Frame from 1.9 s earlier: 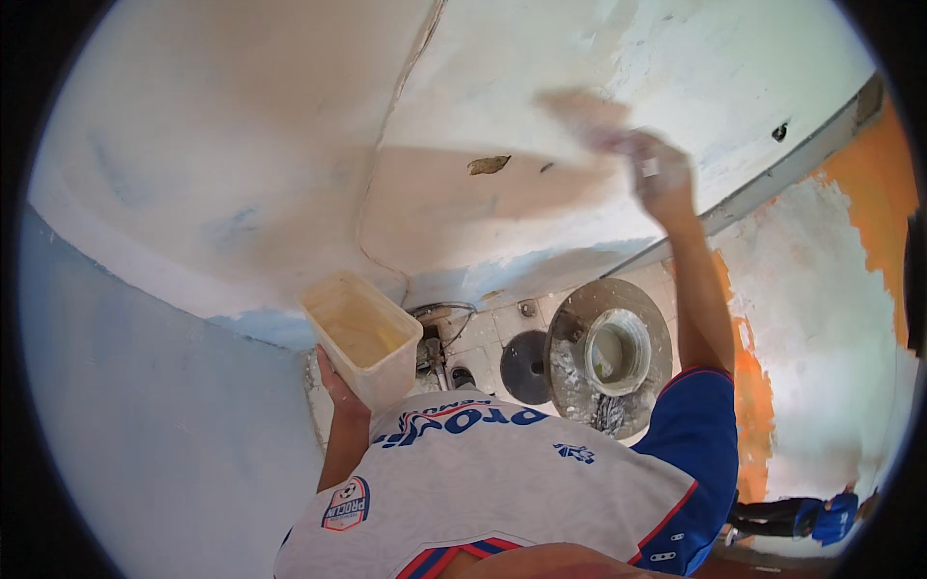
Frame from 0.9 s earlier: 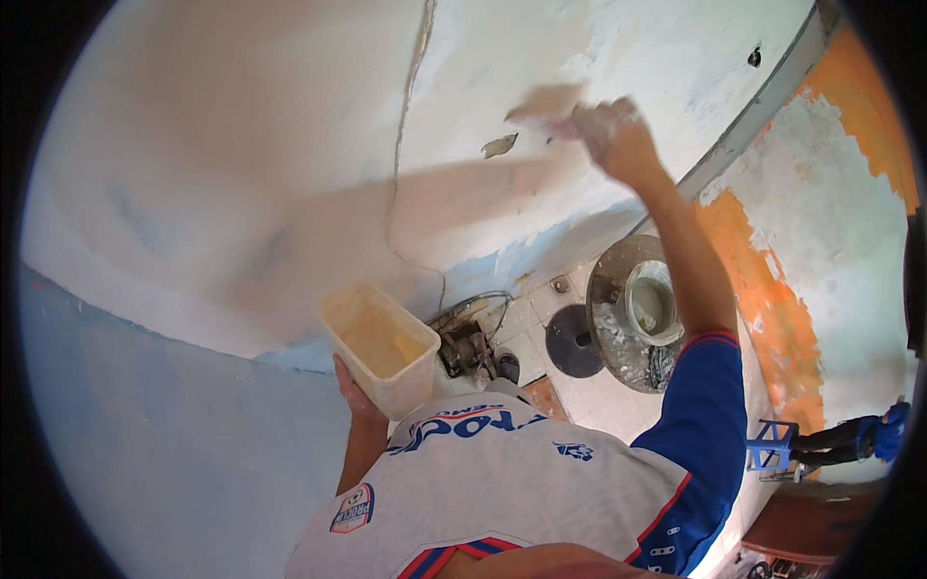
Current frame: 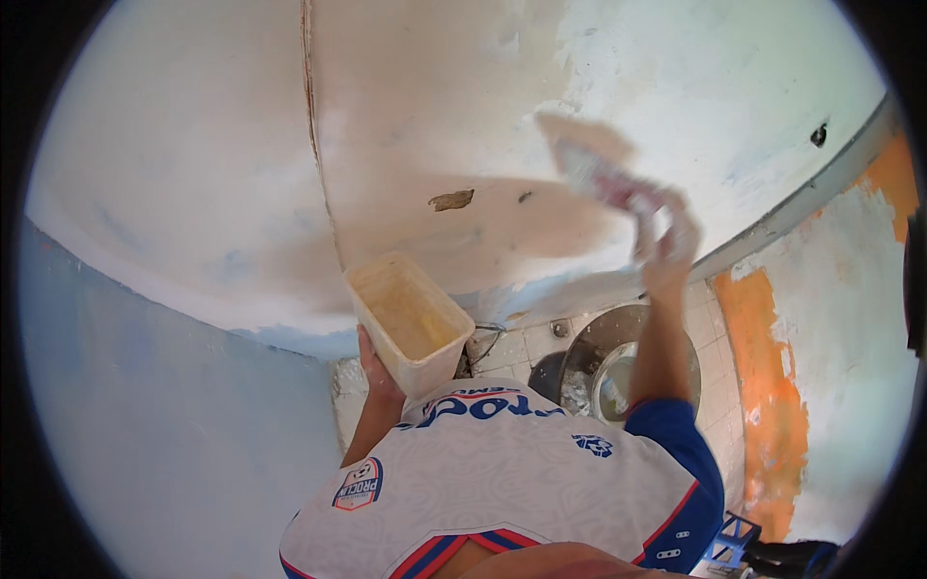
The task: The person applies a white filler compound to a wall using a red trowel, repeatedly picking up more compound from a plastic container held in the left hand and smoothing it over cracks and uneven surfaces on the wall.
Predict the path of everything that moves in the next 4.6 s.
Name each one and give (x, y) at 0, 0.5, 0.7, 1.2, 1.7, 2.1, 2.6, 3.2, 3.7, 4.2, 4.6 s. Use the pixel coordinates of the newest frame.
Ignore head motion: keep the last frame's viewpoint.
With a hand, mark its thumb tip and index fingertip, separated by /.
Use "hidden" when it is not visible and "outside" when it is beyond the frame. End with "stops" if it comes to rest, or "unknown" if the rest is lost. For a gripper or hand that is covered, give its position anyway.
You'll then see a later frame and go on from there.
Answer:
rectangular plastic tub: (408, 320) (434, 330) (435, 324) (406, 425) (371, 484) (376, 472) (360, 477) (381, 477) (394, 457) (415, 450) (429, 454)
red flat trowel: (603, 178) (488, 302) (474, 303) (404, 447) (355, 506) (361, 496) (361, 514) (353, 532) (306, 516) (341, 512) (346, 551)
left hand: (361, 327)/(392, 306) (388, 334)/(409, 314) (390, 323)/(410, 302) (368, 408)/(390, 401) (333, 469)/(352, 462) (341, 459)/(360, 451) (333, 476)/(349, 465) (361, 480)/(368, 472) (376, 464)/(383, 451) (397, 459)/(404, 445) (409, 465)/(418, 451)
right hand: (634, 200)/(636, 191) (510, 311)/(502, 305) (491, 323)/(483, 316) (417, 444)/(409, 441) (366, 502)/(362, 501) (371, 491)/(363, 489) (385, 523)/(370, 521) (370, 548)/(362, 547) (310, 539)/(289, 535) (345, 530)/(319, 525) (348, 576)/(326, 575)

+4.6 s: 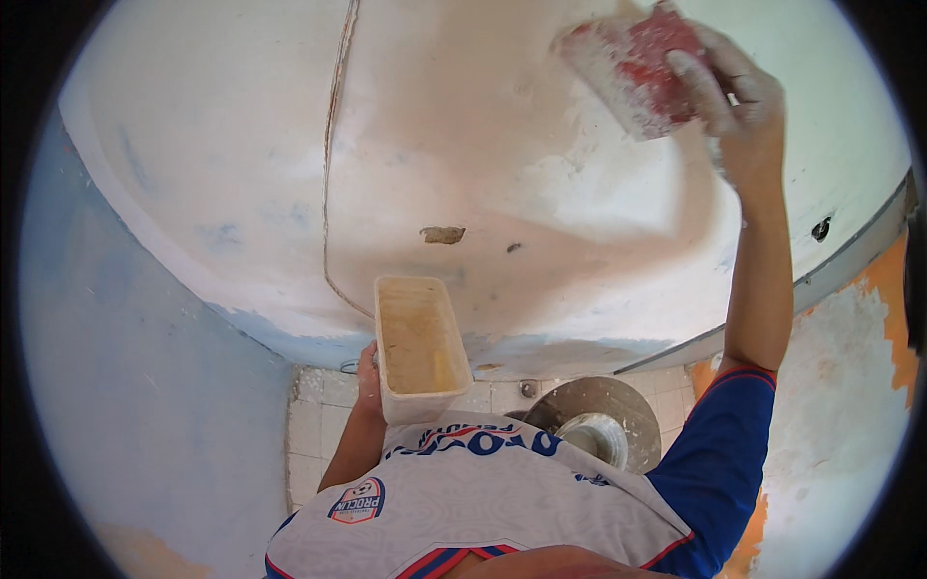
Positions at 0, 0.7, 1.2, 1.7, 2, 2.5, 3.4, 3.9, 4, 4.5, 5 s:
rectangular plastic tub: (420, 345) (422, 354) (373, 333) (322, 309) (298, 319) (267, 350) (218, 351) (213, 355) (212, 357) (218, 355) (253, 318)
red flat trowel: (634, 69) (616, 88) (583, 2) (432, 28) (399, 52) outside (250, 82) outside outside (295, 61) outside
left hand: (379, 342)/(410, 331) (378, 352)/(411, 340) (327, 324)/(361, 316) (281, 293)/(317, 292) (262, 300)/(294, 302) (228, 326)/(260, 327) (193, 352)/(218, 340) (188, 360)/(212, 345) (187, 362)/(210, 347) (193, 362)/(216, 344) (220, 328)/(248, 305)
right hand: (675, 52)/(671, 25) (655, 71)/(645, 36) (617, 7)/outside (481, 8)/outside (438, 30)/(427, 6) outside (270, 43)/(253, 28) unknown

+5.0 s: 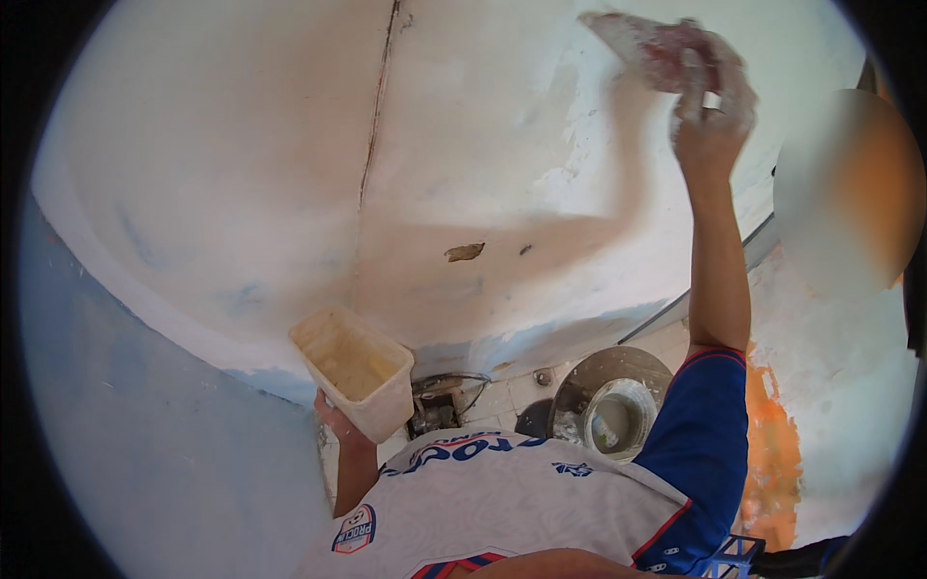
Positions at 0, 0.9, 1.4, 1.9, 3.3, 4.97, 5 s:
rectangular plastic tub: (353, 369) (453, 319) (454, 316) (388, 353) (368, 426) (369, 405) (368, 403)
red flat trowel: (652, 51) (679, 119) (674, 141) (517, 295) (358, 457) (351, 435) (352, 434)
left hand: (320, 389)/(342, 359) (430, 341)/(446, 311) (426, 335)/(441, 309) (330, 358)/(355, 338) (335, 414)/(352, 408) (336, 396)/(357, 384) (336, 395)/(357, 383)
right hand: (689, 52)/(689, 30) (702, 123)/(708, 111) (703, 170)/(710, 159) (531, 318)/(532, 307) (361, 448)/(358, 449) (361, 429)/(357, 428) (361, 427)/(357, 427)

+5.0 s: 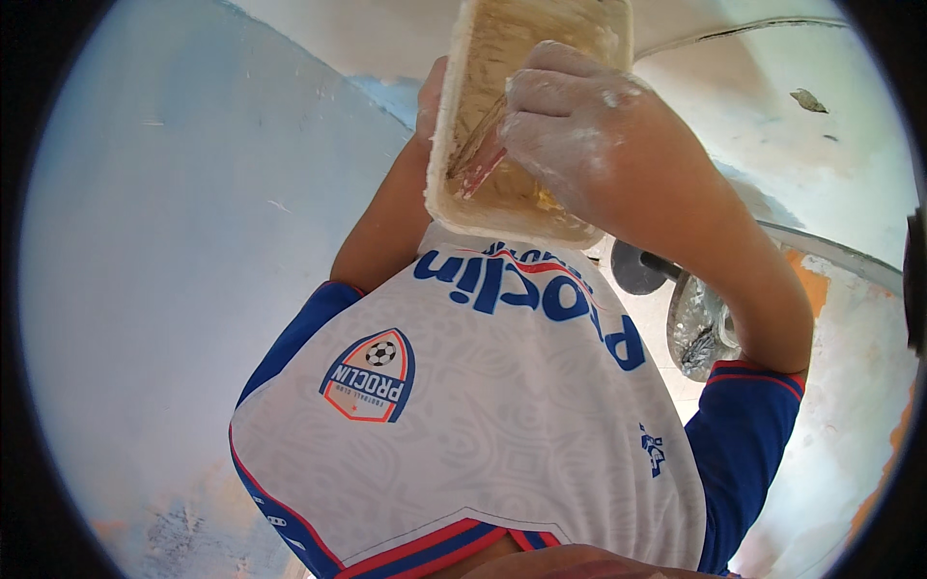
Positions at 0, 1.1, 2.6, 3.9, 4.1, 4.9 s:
rectangular plastic tub: (527, 116) (677, 204) (859, 342) (761, 241) (726, 261) (706, 230)
left hand: (466, 47)/(538, 60) (541, 284)/(686, 159) (844, 376)/(867, 321) (703, 236)/(757, 194) (648, 257)/(723, 204) (599, 226)/(700, 173)

